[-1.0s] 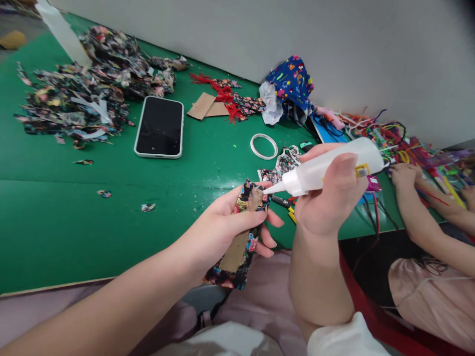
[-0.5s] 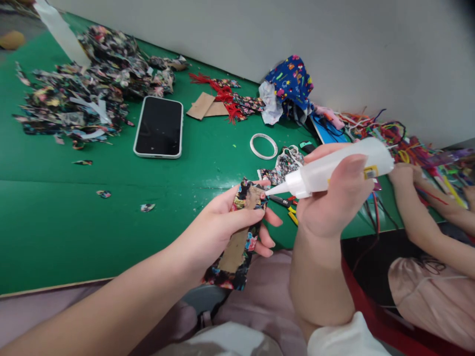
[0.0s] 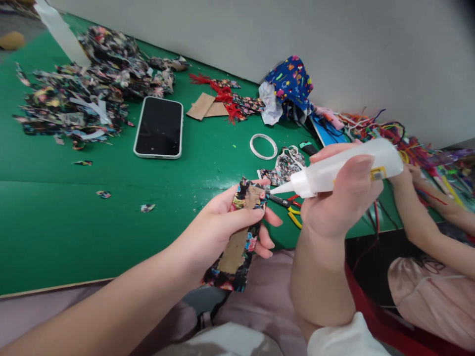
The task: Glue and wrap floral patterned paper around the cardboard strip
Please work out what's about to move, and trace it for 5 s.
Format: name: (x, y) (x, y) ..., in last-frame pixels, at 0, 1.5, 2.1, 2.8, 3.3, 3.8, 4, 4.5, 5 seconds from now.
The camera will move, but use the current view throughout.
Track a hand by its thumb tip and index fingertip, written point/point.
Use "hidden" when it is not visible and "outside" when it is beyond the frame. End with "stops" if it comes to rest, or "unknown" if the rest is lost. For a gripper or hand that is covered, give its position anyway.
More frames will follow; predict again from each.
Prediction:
cardboard strip wrapped in floral paper: (239, 234) (249, 245) (248, 243) (246, 244) (246, 242) stops
white glue bottle with yellow label: (344, 169) hidden (336, 201) (339, 198) (342, 196) (344, 196) (348, 191) (356, 193) (341, 196)
left hand: (271, 208)/(271, 188) (279, 221)/(277, 214) (281, 222)/(278, 208) (282, 221)/(277, 208) (283, 219)/(278, 194) (280, 222)/(278, 194) (281, 221)/(277, 194) (277, 218)/(276, 193) (275, 219)/(274, 193)

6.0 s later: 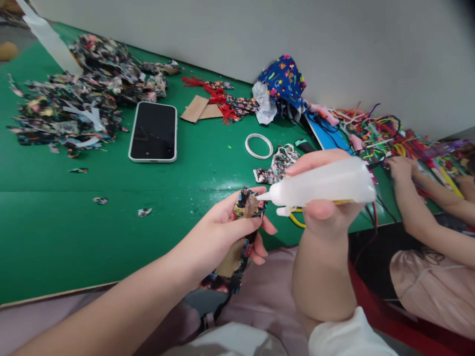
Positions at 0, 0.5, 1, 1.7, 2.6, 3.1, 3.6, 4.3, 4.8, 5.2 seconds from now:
cardboard strip wrapped in floral paper: (237, 241) (232, 236) (230, 235) (198, 215) (200, 213) (200, 212) (198, 211) (202, 209) (206, 212) (203, 213)
white glue bottle with yellow label: (321, 185) (323, 194) (352, 147) (269, 148) (281, 158) (274, 159) (261, 171) (251, 173) (285, 235) (278, 191)
left hand: (271, 219)/(268, 198) (264, 212)/(262, 184) (264, 210)/(261, 181) (231, 181)/(228, 150) (233, 183)/(227, 153) (229, 182)/(225, 154) (230, 182)/(224, 154) (231, 184)/(224, 165) (232, 189)/(229, 168) (230, 188)/(225, 170)
right hand: (310, 217)/(298, 177) (302, 224)/(292, 183) (353, 136)/(340, 135) (258, 161)/(268, 137) (271, 185)/(269, 138) (257, 188)/(266, 141) (249, 194)/(247, 154) (244, 182)/(241, 160) (268, 230)/(261, 205) (265, 206)/(265, 169)

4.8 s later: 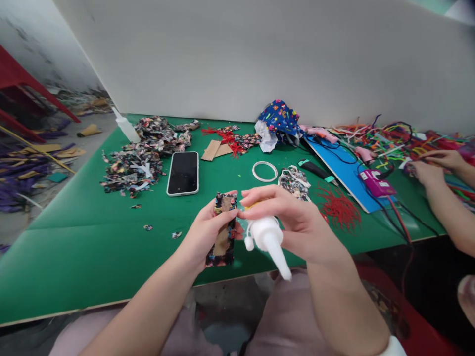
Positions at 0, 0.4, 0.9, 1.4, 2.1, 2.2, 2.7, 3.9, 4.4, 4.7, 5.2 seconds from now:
cardboard strip wrapped in floral paper: (223, 230) (221, 231) (223, 236) (226, 243) (220, 244) (222, 242) (225, 242) (227, 242) (219, 248) (219, 250) (224, 243)
white glue bottle with yellow label: (266, 234) (265, 208) (256, 187) (256, 181) (259, 166) (251, 174) (253, 177) (248, 180) stops
left hand: (240, 210)/(238, 194) (239, 209)/(235, 196) (243, 218)/(247, 213) (247, 232)/(256, 225) (243, 227)/(253, 220) (245, 227)/(255, 221) (248, 227)/(257, 222) (248, 223)/(256, 230) (246, 228)/(249, 233) (246, 230)/(246, 238) (248, 226)/(250, 226)
right hand: (258, 234)/(247, 216) (258, 219)/(253, 195) (250, 195)/(251, 182) (269, 198)/(262, 205) (252, 169)/(259, 168) (246, 179)/(252, 173) (245, 185)/(252, 178) (271, 192)/(224, 204) (257, 231)/(222, 205) (246, 247)/(222, 206) (264, 225)/(227, 207)

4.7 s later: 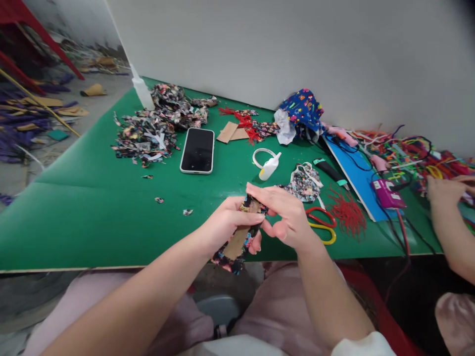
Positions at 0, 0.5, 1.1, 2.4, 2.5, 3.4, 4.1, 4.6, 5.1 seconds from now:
left hand: (269, 218)/(269, 226) (268, 215)/(269, 214) (270, 226)/(272, 237) (270, 227)/(270, 234) (269, 227)/(270, 234) (268, 230)/(268, 238) (269, 228)/(270, 232) (267, 229)/(269, 237) (267, 227)/(269, 232)
right hand: (276, 235)/(246, 190) (294, 216)/(249, 192) (257, 197)/(255, 203) (254, 202)/(259, 210) (254, 201)/(259, 209) (255, 200)/(257, 209) (259, 196)/(259, 206) (253, 202)/(255, 209) (261, 193)/(257, 204)

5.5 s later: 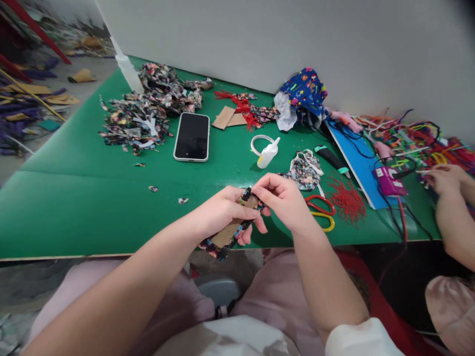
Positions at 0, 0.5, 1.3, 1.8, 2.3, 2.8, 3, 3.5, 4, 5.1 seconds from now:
cardboard strip wrapped in floral paper: (234, 222) (232, 223) (231, 219) (231, 213) (228, 213) (236, 199) (231, 190) (215, 199) (216, 199) (267, 209)
left hand: (262, 216)/(265, 223) (262, 215)/(262, 222) (260, 208)/(263, 217) (262, 201)/(262, 210) (261, 203)/(259, 212) (257, 193)/(259, 187) (245, 190)/(248, 187) (237, 208)/(239, 197) (236, 207)/(241, 197) (264, 188)/(280, 202)
right hand: (251, 189)/(255, 196) (250, 190)/(256, 198) (253, 188)/(248, 187) (261, 179)/(246, 180) (256, 187)/(249, 187) (265, 177)/(259, 180) (281, 173)/(266, 173) (275, 189)/(266, 190) (266, 194)/(259, 198) (328, 203)/(286, 173)

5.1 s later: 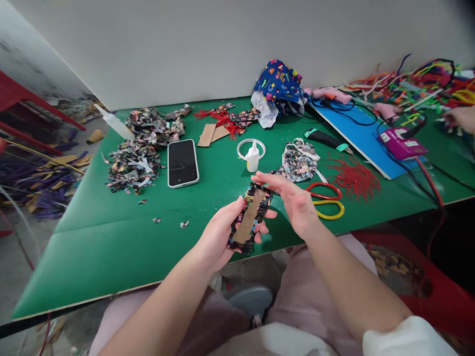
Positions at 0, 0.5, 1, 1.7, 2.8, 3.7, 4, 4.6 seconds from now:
left hand: (245, 197)/(267, 205) (246, 199)/(264, 210) (248, 201)/(265, 210) (259, 208)/(269, 217) (253, 206)/(264, 215) (251, 204)/(261, 212) (248, 204)/(260, 214) (246, 200)/(259, 207)
right hand: (300, 199)/(259, 177) (284, 213)/(248, 188) (296, 180)/(266, 169) (261, 194)/(258, 199) (260, 195)/(259, 201) (261, 195)/(256, 199) (264, 193)/(255, 197) (265, 191)/(256, 193)

